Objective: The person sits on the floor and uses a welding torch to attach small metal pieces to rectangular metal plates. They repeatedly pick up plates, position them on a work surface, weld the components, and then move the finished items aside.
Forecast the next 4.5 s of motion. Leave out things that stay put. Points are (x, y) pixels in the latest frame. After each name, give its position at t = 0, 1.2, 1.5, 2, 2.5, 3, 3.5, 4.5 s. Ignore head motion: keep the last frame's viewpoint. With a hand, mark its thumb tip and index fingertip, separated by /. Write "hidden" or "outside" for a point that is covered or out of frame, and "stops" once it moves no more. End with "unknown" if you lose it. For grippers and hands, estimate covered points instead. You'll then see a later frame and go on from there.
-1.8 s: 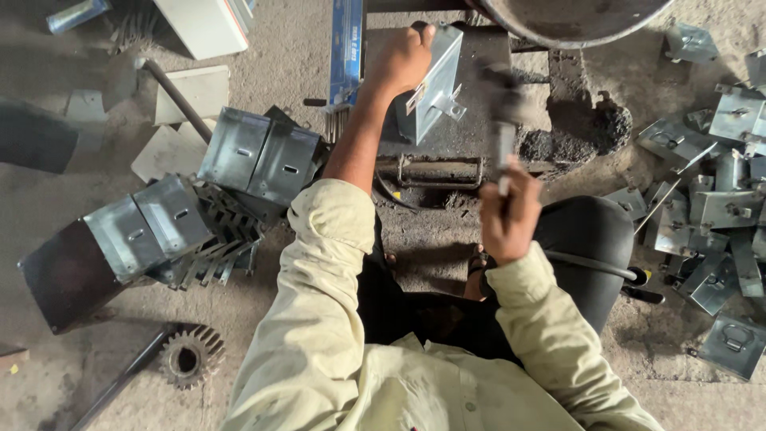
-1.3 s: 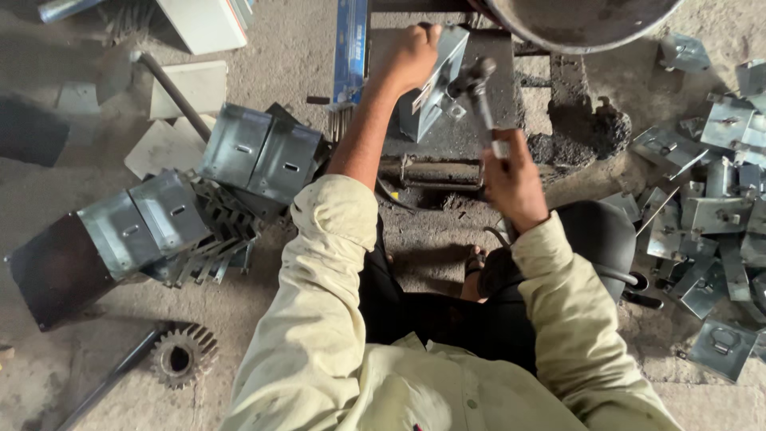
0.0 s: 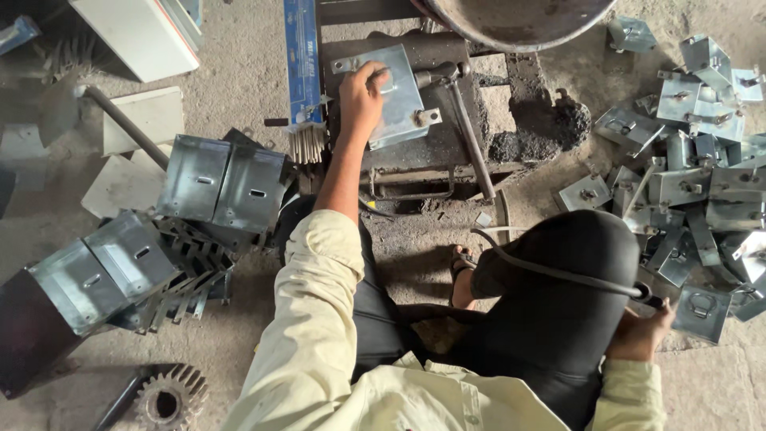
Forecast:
black welding electrode holder with rod: (652, 304) (608, 215) (595, 197) (526, 195) (518, 190) (516, 189) (516, 188) (521, 185)
left hand: (383, 72)/(385, 67) (392, 77)/(392, 68) (389, 73)/(391, 68) (388, 79)/(387, 73) (388, 79)/(386, 72) (389, 79)/(386, 73) (382, 83)/(368, 82) (383, 81)/(387, 71)
right hand: (646, 291)/(610, 296) (555, 228)/(641, 210) (554, 210)/(635, 186) (492, 211)/(547, 187) (487, 210)/(538, 185) (486, 208)/(536, 184) (490, 206)/(535, 181) (494, 199)/(540, 179)

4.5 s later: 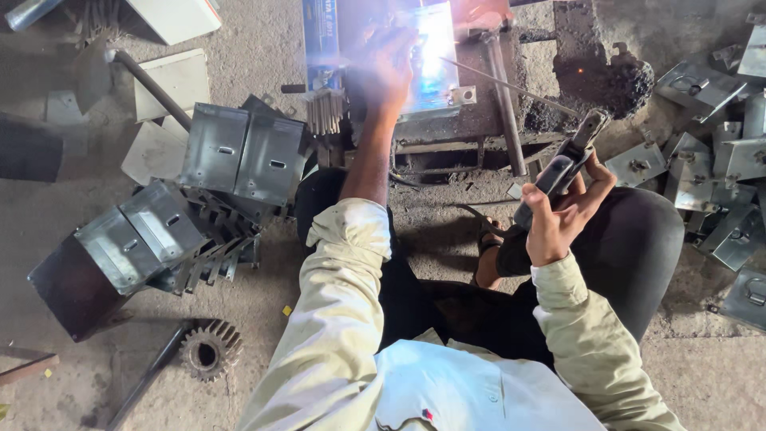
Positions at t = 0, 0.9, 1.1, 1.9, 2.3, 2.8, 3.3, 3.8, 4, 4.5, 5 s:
galvanized plate with ring latch: (420, 60) (418, 60) (418, 60) (409, 49) (419, 48) (431, 52) (444, 113) (481, 122) (481, 116) (483, 114) (480, 105)
black welding electrode holder with rod: (561, 170) (554, 172) (597, 176) (626, 252) (715, 294) stops
left hand: (407, 43)/(412, 32) (409, 38)/(412, 28) (412, 36)/(414, 33) (420, 85)/(364, 67) (466, 98)/(381, 83) (466, 107)/(390, 72) (368, 155)/(428, 137) (403, 159)/(486, 155) (404, 167)/(483, 157) (422, 161)/(476, 151) (431, 162)/(469, 148)
right hand: (528, 184)/(585, 161) (520, 188)/(595, 164) (568, 179)/(628, 164) (653, 246)/(637, 247) (548, 168)/(547, 158) (482, 184)/(483, 175) (481, 167)/(513, 141) (509, 114)/(533, 85) (458, 198)/(467, 184) (468, 195)/(468, 170) (466, 186)/(465, 164)

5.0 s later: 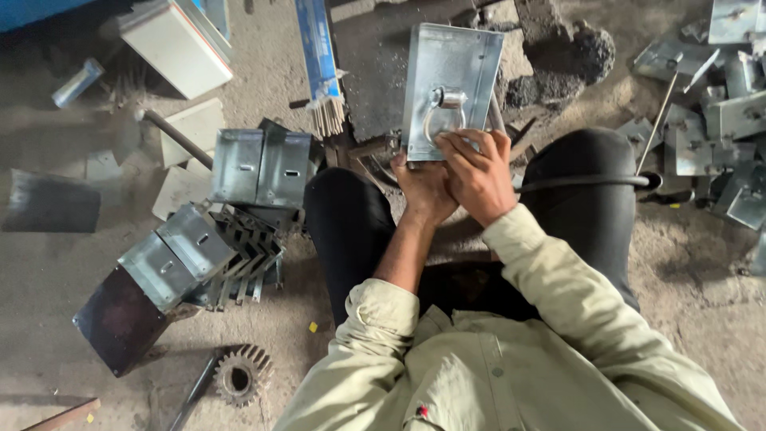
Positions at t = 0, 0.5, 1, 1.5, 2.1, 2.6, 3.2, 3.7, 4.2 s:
galvanized plate with ring latch: (452, 92) (415, 79) (408, 74) (422, 52) stops
black welding electrode holder with rod: (674, 198) (680, 253) (677, 157) (521, 120) (563, 100) (569, 88) (571, 79) (579, 82) (596, 73)
left hand: (417, 149)/(453, 136) (388, 125)/(375, 65) (408, 105)/(367, 78) (393, 104)/(365, 80) (354, 81)/(346, 74) (350, 80)/(348, 76) (353, 78)/(349, 76) (355, 78)/(353, 78) (358, 81)/(348, 84)
right hand: (448, 160)/(442, 138) (736, 233)/(685, 255) (758, 164)/(713, 134) (504, 156)/(557, 104) (525, 146)/(587, 97) (530, 145)/(580, 90) (531, 139)/(577, 87) (550, 132)/(582, 87) (565, 122)/(588, 77)

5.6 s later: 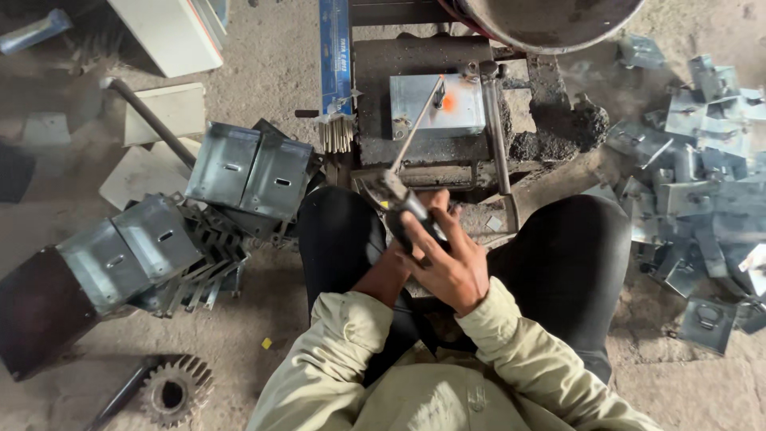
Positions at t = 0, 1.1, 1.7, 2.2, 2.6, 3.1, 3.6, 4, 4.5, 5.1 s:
galvanized plate with ring latch: (437, 105) (437, 105) (437, 105) (437, 105) (437, 105) (437, 105) (442, 104) (449, 108) (608, 118) hidden
black welding electrode holder with rod: (414, 217) (413, 193) (413, 191) (413, 189) (414, 189) (581, 177) (626, 296) (620, 288) stops
left hand: (457, 219)/(451, 197) (458, 216)/(458, 191) (468, 207)/(461, 187) (466, 206)/(459, 193) (466, 204)/(459, 195) (435, 169)/(428, 168) (399, 147)/(369, 67) (419, 136)/(400, 88) (529, 199)/(523, 180) (354, 208)/(330, 166)
right hand: (402, 258)/(406, 217) (403, 236)/(397, 182) (403, 236)/(396, 180) (403, 234)/(397, 180) (401, 237)/(398, 178) (547, 190)/(603, 171) (631, 290)/(633, 298) (526, 230)/(528, 218) (454, 260)/(453, 253) (477, 251)/(470, 235)

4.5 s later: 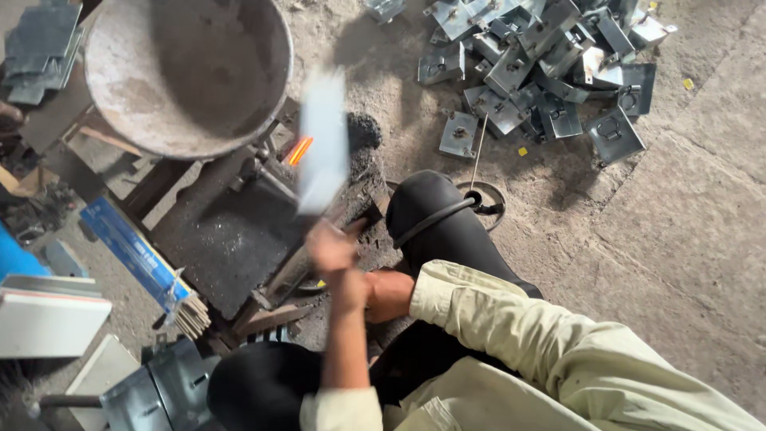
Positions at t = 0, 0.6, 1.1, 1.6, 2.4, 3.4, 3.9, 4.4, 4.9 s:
galvanized slotted plate: (186, 381) (186, 381) (175, 368) (168, 370) (230, 233) (252, 264) (267, 272) (256, 274) (247, 270)
round metal pan: (189, 62) (189, 62) (189, 62) (189, 62) (189, 62) (189, 62) (220, 53) hidden hidden
left hand: (346, 239)/(337, 219) (221, 385)/(173, 373) (206, 381)/(202, 382) (193, 384)/(192, 385) (233, 275)/(225, 266) (289, 310)/(296, 295) (282, 291)/(275, 288) (271, 288)/(267, 283) (268, 285)/(263, 279)
right hand: (360, 315)/(356, 307) (359, 303)/(344, 294) (298, 308)/(288, 301) (296, 307)/(288, 298) (308, 220)/(296, 212) (304, 292)/(289, 272) (298, 68)/(324, 52) (135, 92)/(133, 77) (216, 136)/(214, 127)

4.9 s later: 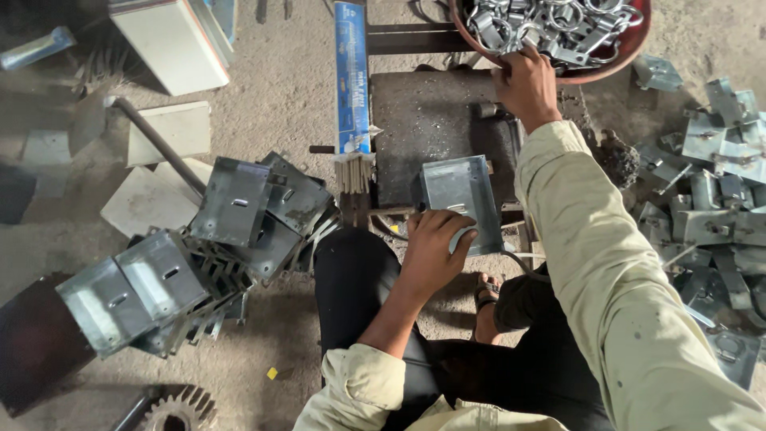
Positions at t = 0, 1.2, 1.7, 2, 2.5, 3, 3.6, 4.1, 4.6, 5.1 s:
ball-peen hammer: (512, 150) (512, 150) (512, 150) (512, 150) (531, 164) (533, 220) (502, 218) (495, 215) (503, 207) (521, 158)
galvanized slotted plate: (462, 205) (473, 216) (473, 216) (473, 216) (470, 215) (439, 144) (444, 144) (441, 140) (442, 141) (440, 151)
steel ring latch: (517, 50) (489, 227) (462, 207) (460, 215) (471, 232) (465, 168) (456, 174) (458, 173) (459, 172) (455, 178)
left hand: (473, 234)/(472, 225) (481, 242)/(475, 210) (460, 203)/(459, 204) (480, 238)/(479, 229) (485, 273)/(479, 253) (447, 88)/(425, 107) (457, 94)/(434, 112) (450, 88)/(432, 116) (455, 91)/(434, 116) (450, 101)/(427, 124)
right hand: (497, 74)/(502, 66) (504, 223)/(505, 210) (470, 218)/(473, 209) (467, 214)/(470, 202) (528, 201)/(543, 190) (524, 234)/(522, 226) (512, 250)/(530, 213) (503, 249)/(507, 210) (516, 236)/(524, 196) (516, 171)/(514, 154)

